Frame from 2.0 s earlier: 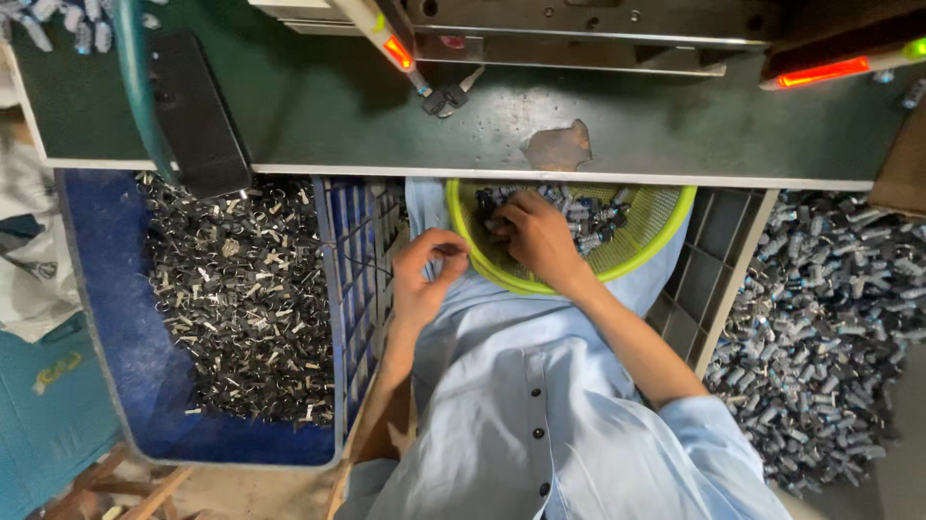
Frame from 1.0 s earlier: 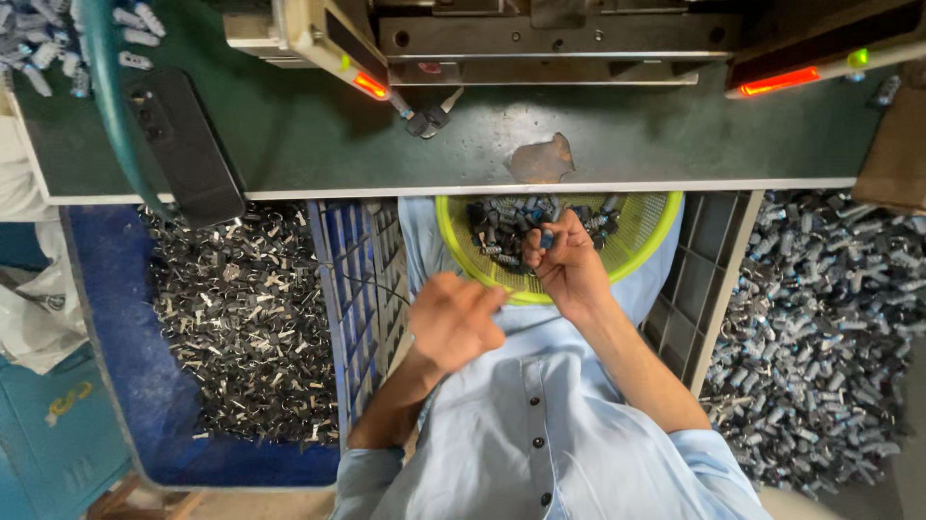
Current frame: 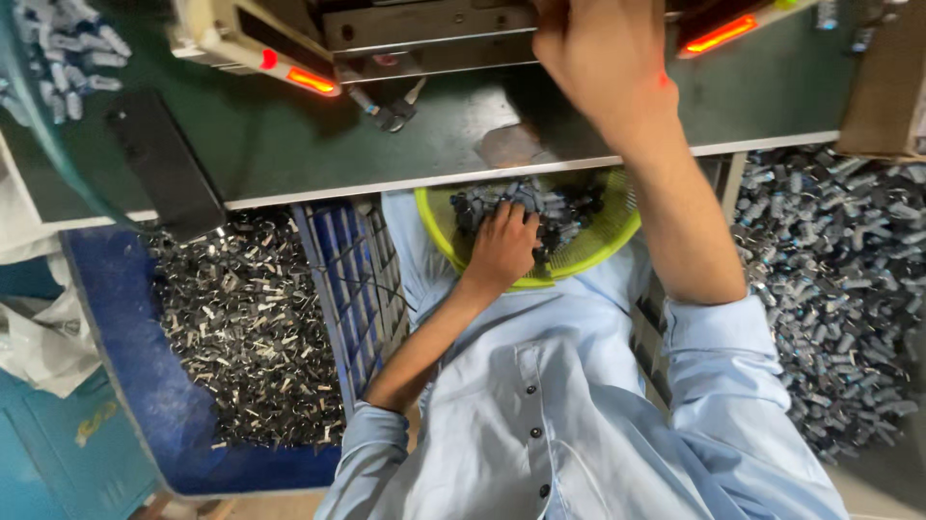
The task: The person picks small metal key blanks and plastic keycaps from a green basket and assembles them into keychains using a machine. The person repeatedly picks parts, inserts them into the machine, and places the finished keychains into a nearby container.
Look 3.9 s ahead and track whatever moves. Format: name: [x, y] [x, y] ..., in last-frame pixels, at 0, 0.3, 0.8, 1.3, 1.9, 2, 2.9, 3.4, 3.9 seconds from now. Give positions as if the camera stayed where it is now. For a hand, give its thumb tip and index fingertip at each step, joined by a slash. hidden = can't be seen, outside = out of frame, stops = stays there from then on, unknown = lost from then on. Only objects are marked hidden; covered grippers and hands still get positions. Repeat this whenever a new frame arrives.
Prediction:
metal lock cylinder with blue end: hidden hidden [530, 231] [518, 230] outside outside hidden hidden hidden
left hand: [538, 239]/[533, 226] [510, 256]/[516, 237] [525, 244]/[519, 224] [496, 241]/[494, 230] [473, 236]/[488, 244] [467, 237]/[481, 245] [492, 261]/[490, 254] [490, 266]/[497, 261] [572, 246]/[564, 240]
right hand: [570, 40]/[554, 26] [550, 231]/[540, 217] [551, 243]/[540, 230] [526, 220]/[554, 222] outside [566, 18]/[539, 4] [525, 231]/[547, 220] [565, 56]/[580, 44] unknown

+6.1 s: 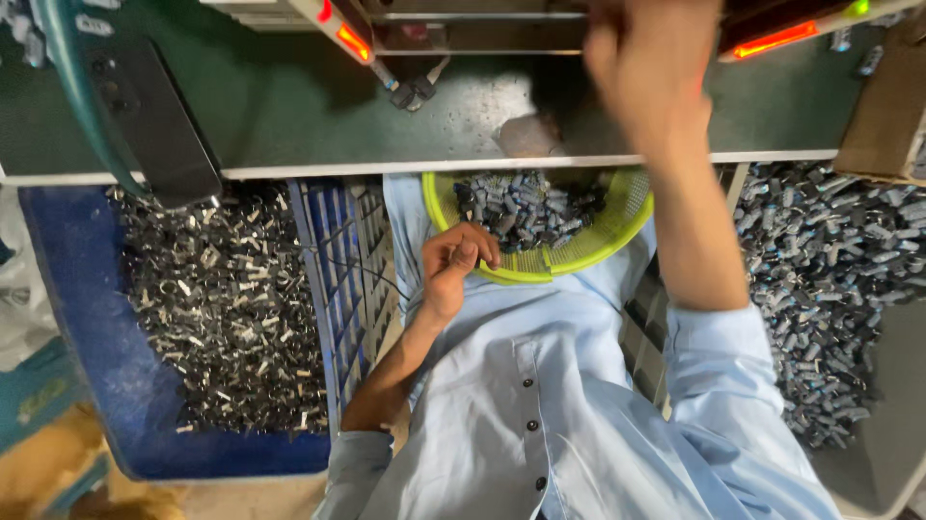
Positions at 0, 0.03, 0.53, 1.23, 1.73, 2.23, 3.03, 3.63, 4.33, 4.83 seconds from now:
metal lock cylinder with blue end: hidden hidden [503, 240] [530, 209] outside hidden hidden hidden hidden hidden
black-headed keys on a ring: hidden hidden [480, 242] [191, 307] hidden hidden hidden hidden hidden hidden
metal lock cylinder with blue end: hidden hidden hidden hidden hidden hidden [563, 225] [522, 225] outside outside
left hand: [467, 246]/[485, 259] [467, 247]/[485, 258] [498, 247]/[492, 234] [222, 304]/[212, 304] [285, 246]/[305, 226] [495, 234]/[494, 225] [534, 248]/[551, 243] [511, 235]/[505, 227] [471, 238]/[487, 244] [465, 238]/[478, 245]

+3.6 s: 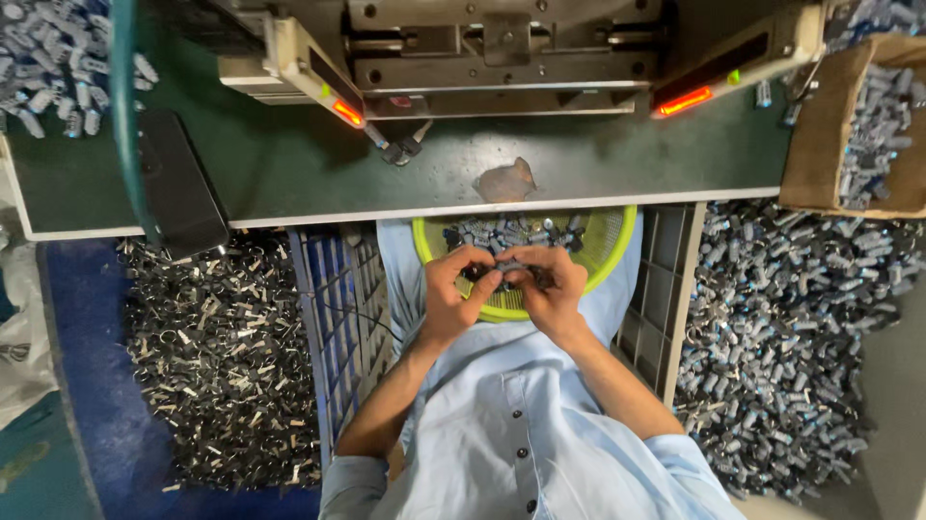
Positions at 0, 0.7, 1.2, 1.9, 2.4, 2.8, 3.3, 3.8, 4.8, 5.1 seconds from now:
metal lock cylinder with blue end: [506, 267] [526, 37] [517, 38] hidden hidden hidden hidden hidden hidden hidden
metal lock cylinder with blue end: hidden hidden hidden [502, 257] [551, 130] hidden hidden hidden hidden hidden
metal lock cylinder with blue end: hidden hidden hidden hidden hidden hidden hidden hidden [518, 262] [554, 168]
left hand: [496, 276]/[491, 269] [458, 280]/[474, 285] [452, 280]/[465, 286] [477, 280]/[488, 267] [454, 306]/[465, 297] [500, 277]/[492, 273] [568, 242]/[567, 223] [508, 254]/[512, 242] [497, 275]/[491, 271] [478, 276]/[477, 268]
right hand: [519, 270]/[525, 260] [548, 65]/[557, 61] [491, 247]/[486, 224] [504, 260]/[521, 249] [558, 134]/[576, 128] unknown

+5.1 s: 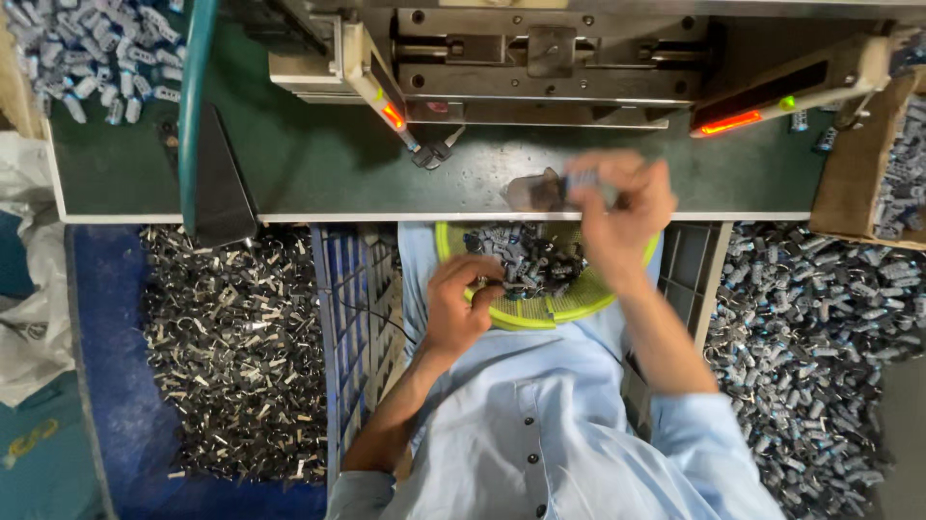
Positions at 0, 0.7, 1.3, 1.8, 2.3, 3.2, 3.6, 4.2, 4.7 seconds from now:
metal lock cylinder with blue end: [582, 181] [557, 48] hidden hidden hidden hidden hidden hidden hidden
metal lock cylinder with blue end: hidden hidden [518, 268] [569, 84] hidden hidden hidden hidden hidden
metal lock cylinder with blue end: hidden hidden hidden hidden hidden [560, 266] [532, 260] [558, 263] [581, 236]
left hand: [499, 283]/[498, 276] [479, 286]/[483, 295] [491, 293]/[500, 280] [391, 313]/[446, 304] [512, 302]/[508, 292] [564, 270]/[569, 257] [522, 263]/[519, 252] [541, 270]/[537, 260] [462, 324]/[471, 310]
right hand: [581, 181]/[606, 180] [507, 267]/[520, 232] [518, 274]/[535, 262] [588, 103]/[589, 92] [589, 175]/[582, 165] [578, 265]/[586, 235] [541, 266]/[549, 245] [560, 261]/[566, 249] [576, 233]/[603, 231]

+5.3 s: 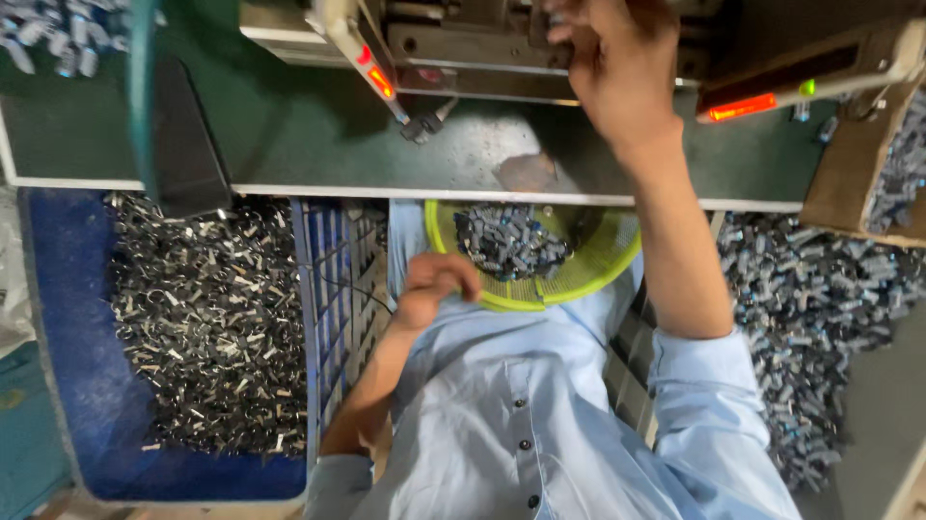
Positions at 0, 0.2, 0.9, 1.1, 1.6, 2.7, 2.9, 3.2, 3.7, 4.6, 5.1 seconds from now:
metal lock cylinder with blue end: hidden hidden hidden hidden [536, 253] [527, 266] [527, 262] [547, 223] [556, 16] hidden hidden
metal lock cylinder with blue end: hidden hidden hidden hidden hidden hidden hidden hidden hidden [490, 250] [524, 231]
left hand: [453, 287]/[458, 300] [504, 268]/[498, 266] [520, 263]/[515, 259] [517, 273]/[511, 270] [528, 262]/[525, 248] [524, 272]/[533, 254] [523, 271]/[535, 247] [431, 227]/[441, 228] [490, 279]/[478, 255] [484, 256]/[478, 252] [439, 322]/[428, 298]
right hand: [588, 29]/[560, 4] [601, 62]/[578, 44] [558, 261]/[556, 235] [557, 264]/[554, 239] [555, 257]/[569, 246] [535, 272]/[519, 257] [537, 259]/[531, 248] [539, 239]/[553, 211] [594, 32]/[577, 9] [505, 244]/[500, 236] [518, 242]/[527, 221]

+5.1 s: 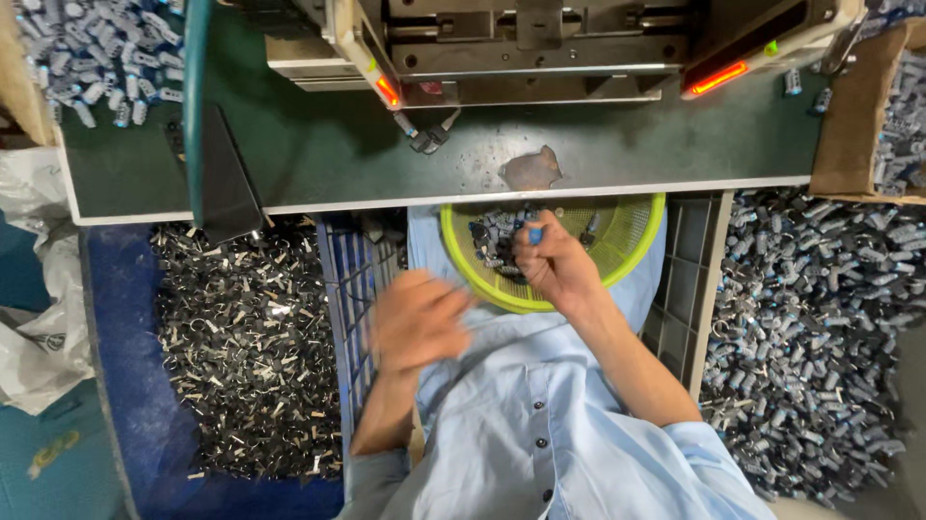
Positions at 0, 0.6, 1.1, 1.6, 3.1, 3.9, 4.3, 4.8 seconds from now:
bunch of keys with two lock cylinders: hidden hidden hidden [577, 254] [508, 236] [525, 265] [548, 248] [608, 174]
left hand: [459, 324]/[447, 300] [513, 270]/[513, 258] [600, 239]/[589, 234] [567, 255]/[570, 245] [506, 232]/[484, 219] [528, 287]/[523, 288] [511, 249]/[507, 228] [510, 270]/[510, 263]

